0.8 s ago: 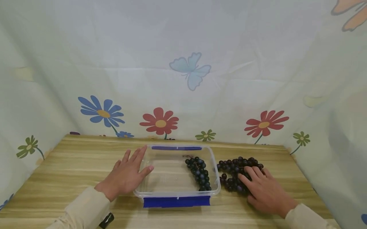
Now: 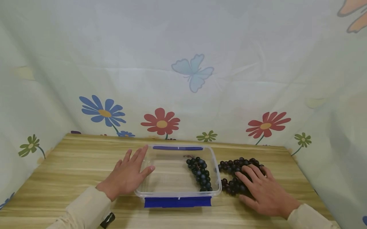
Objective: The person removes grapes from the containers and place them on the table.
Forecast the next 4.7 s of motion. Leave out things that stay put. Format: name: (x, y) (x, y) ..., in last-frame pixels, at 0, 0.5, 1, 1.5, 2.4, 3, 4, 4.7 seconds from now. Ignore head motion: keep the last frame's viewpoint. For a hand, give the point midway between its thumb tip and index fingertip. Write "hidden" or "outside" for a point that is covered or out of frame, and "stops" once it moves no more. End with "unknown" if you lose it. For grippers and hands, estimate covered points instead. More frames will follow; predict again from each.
bunch of dark blue-black grapes: (200, 173) (200, 173) (200, 173) (200, 173) (200, 173) (201, 175) (194, 178) (185, 181)
right hand: (231, 182) (227, 175) (218, 170) (205, 166) (184, 166) (182, 165) (177, 172) (172, 176)

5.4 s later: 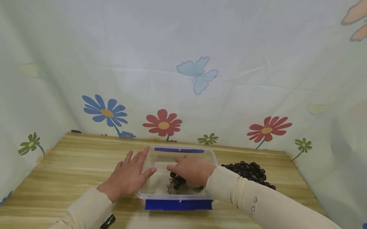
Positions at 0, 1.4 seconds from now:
bunch of dark blue-black grapes: (185, 180) (203, 176)
right hand: (176, 174) (199, 169)

